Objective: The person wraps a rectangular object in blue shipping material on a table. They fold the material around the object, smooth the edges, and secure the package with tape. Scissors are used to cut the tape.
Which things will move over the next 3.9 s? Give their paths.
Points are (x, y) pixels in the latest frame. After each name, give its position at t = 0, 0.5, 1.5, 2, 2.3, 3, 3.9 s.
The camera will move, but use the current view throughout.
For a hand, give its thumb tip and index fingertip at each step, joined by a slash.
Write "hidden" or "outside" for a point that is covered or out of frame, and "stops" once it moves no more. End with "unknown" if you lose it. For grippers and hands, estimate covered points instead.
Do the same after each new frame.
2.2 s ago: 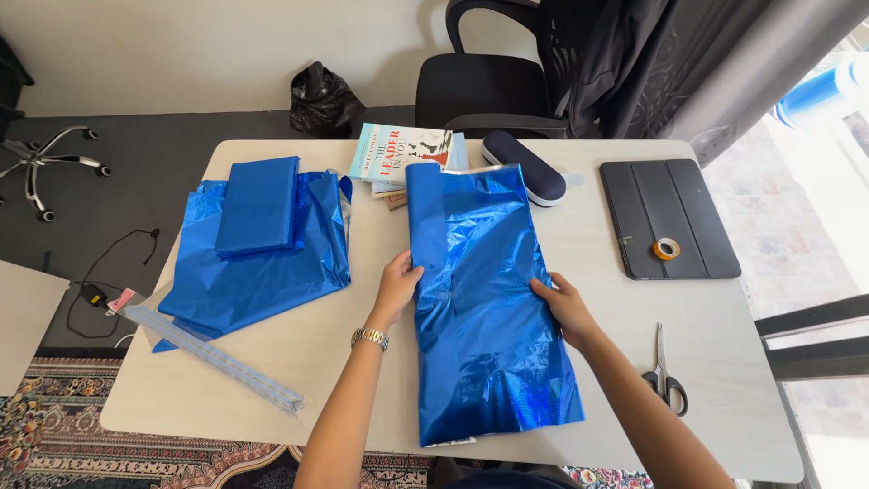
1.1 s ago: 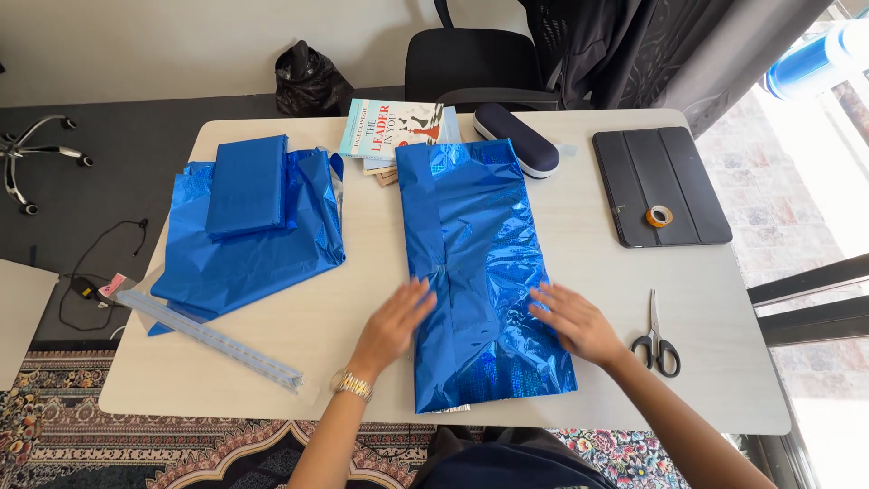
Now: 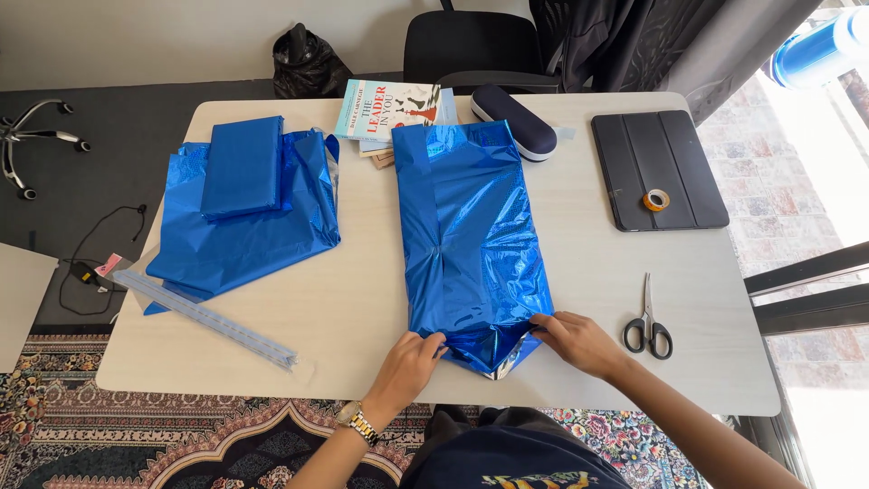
left hand: (445, 352)/(442, 343) (459, 361)/(451, 340) (421, 365)/(434, 352) (436, 356)/(444, 345) (441, 358)/(446, 348) (443, 376)/(451, 362) (451, 354)/(453, 339)
right hand: (536, 339)/(536, 322) (523, 354)/(523, 337) (558, 349)/(541, 336) (546, 347)/(533, 335) (545, 353)/(531, 338) (544, 362)/(533, 348) (533, 345)/(531, 333)

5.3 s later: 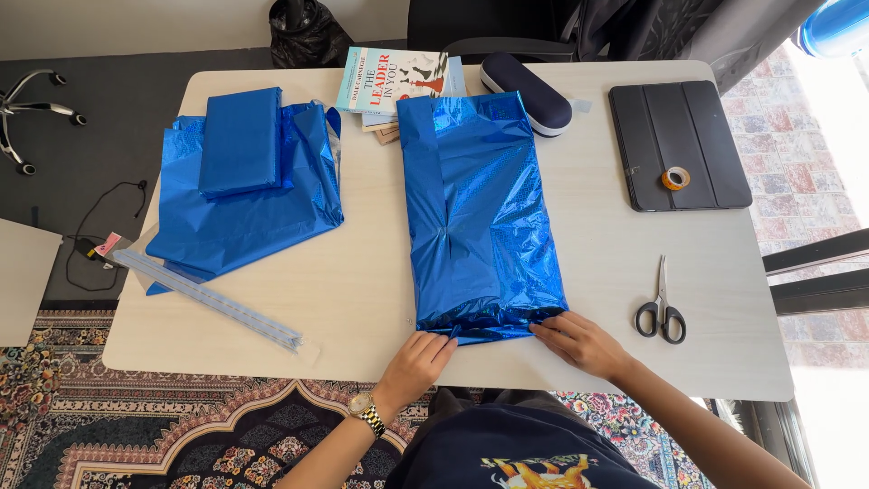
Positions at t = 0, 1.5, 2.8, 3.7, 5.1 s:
blue foil package with folded end: (481, 217) (479, 211) (473, 209) (473, 207) (472, 198)
left hand: (443, 355)/(453, 337) (441, 341)/(449, 331) (446, 323)/(434, 318) (446, 314)/(431, 306) (511, 314)/(522, 301)
right hand: (545, 342)/(531, 326) (553, 327)/(542, 316) (535, 307)/(546, 297) (532, 297)/(554, 275) (550, 281)/(544, 276)

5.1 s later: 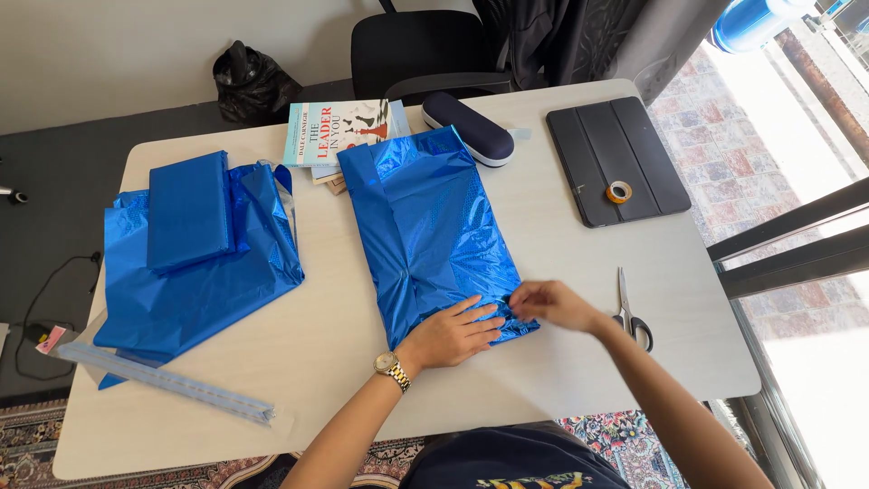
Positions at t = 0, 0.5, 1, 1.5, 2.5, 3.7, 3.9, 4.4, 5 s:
small piece of clear tape: (580, 189) (574, 202) (569, 215) (564, 228) (504, 320) (500, 315) (500, 315) hidden hidden
right hand: (521, 309)/(516, 303) (582, 194)/(576, 188) (576, 191)/(576, 189) (569, 229)/(568, 229) (510, 327)/(509, 321) (506, 318)/(507, 315) (502, 319)/(516, 312) (505, 299)/(514, 303) (614, 220)/(620, 194)

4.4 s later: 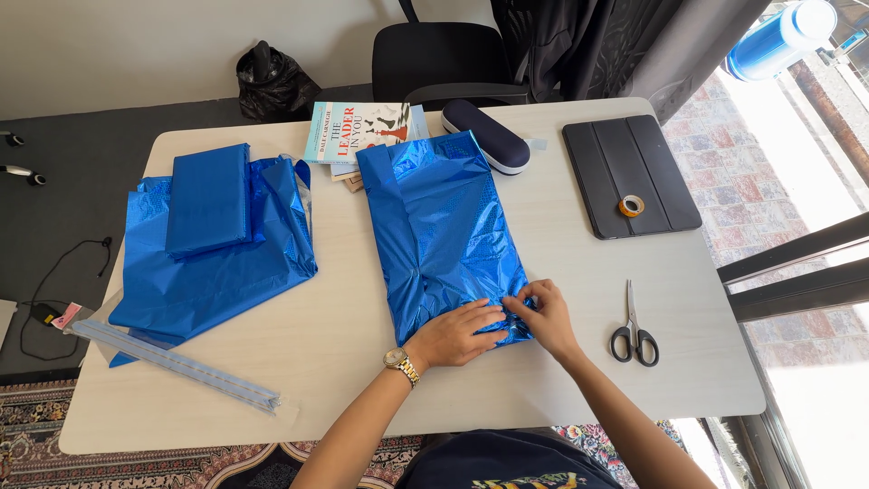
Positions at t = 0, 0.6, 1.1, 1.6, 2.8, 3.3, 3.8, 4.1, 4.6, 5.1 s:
small orange tape roll: (630, 206) (625, 212) (576, 231) (454, 334) (471, 285) (468, 280) (482, 305) (500, 326) (508, 348) (501, 334)
left hand: (492, 348)/(505, 333) (476, 342)/(488, 332) (465, 343)/(468, 330) (437, 338)/(435, 310) (468, 295)/(471, 277) (474, 295)/(465, 300) (475, 317)/(493, 322) (495, 335)/(504, 348) (504, 358)/(497, 376) (508, 355)/(489, 355)
right hand: (510, 301)/(519, 305) (621, 229)/(628, 203) (570, 246)/(574, 237) (464, 347)/(455, 343) (496, 293)/(483, 297) (490, 293)/(484, 291) (516, 307)/(503, 318) (548, 328)/(526, 339) (546, 368)/(525, 360) (522, 356)/(506, 339)

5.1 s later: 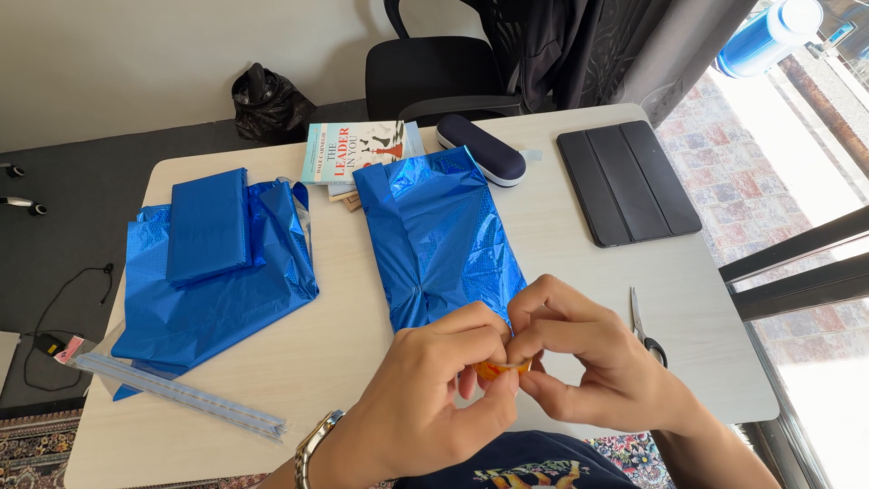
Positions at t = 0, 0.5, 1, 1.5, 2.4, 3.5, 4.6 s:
small orange tape roll: (504, 369) (502, 368) (502, 359) (501, 361) (498, 350) (501, 270) (499, 282)
left hand: (512, 386)/(492, 386) (504, 384)/(488, 384) (504, 370)/(487, 379) (489, 364)/(490, 373) (491, 367)/(483, 369) (480, 303)/(476, 280) (482, 310)/(475, 309)
right hand: (527, 383)/(510, 366) (527, 382)/(505, 366) (526, 373)/(510, 359) (521, 372)/(508, 359) (519, 360)/(502, 351) (493, 298)/(503, 286) (502, 313)/(501, 296)

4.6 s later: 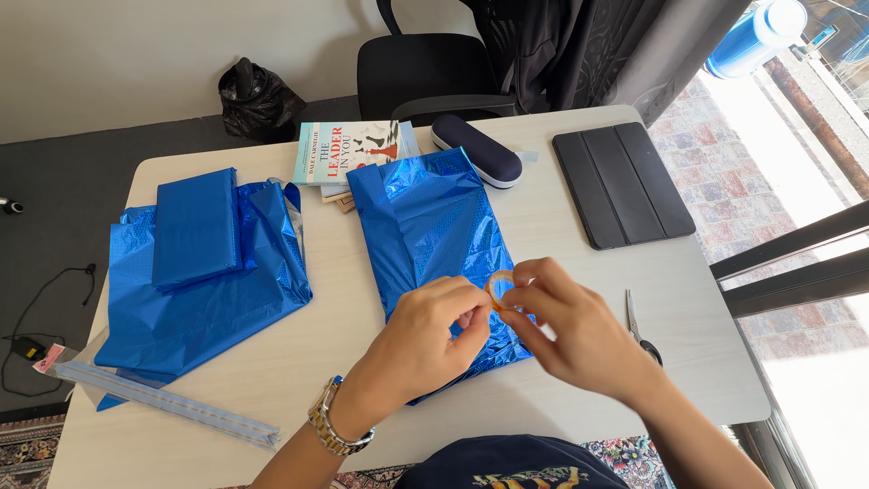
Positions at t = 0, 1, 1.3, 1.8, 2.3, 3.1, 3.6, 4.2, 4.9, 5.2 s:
small orange tape roll: (504, 291) (509, 289) (507, 288) (509, 321) (541, 314) (528, 246) (525, 231) (502, 228) (498, 234) (492, 234)
black-handled scissors: (635, 336) (635, 336) (635, 336) (635, 336) (635, 336) (635, 336) (579, 266) (571, 272) (584, 271) (581, 273)
left hand: (487, 319)/(480, 319) (489, 312)/(488, 305) (487, 310)/(485, 307) (490, 334)/(492, 335) (476, 356)/(485, 360) (513, 271)/(521, 276) (508, 261)/(515, 264) (485, 243)/(488, 249) (479, 249)/(482, 256) (473, 251)/(475, 257)
right hand: (506, 322)/(506, 305) (505, 319)/(511, 301) (501, 318)/(509, 299) (523, 325)/(525, 327) (568, 287)/(551, 320) (567, 280)/(585, 268) (564, 274)/(566, 273) (564, 298)/(581, 302) (577, 279)/(564, 316) (578, 282)/(563, 315)

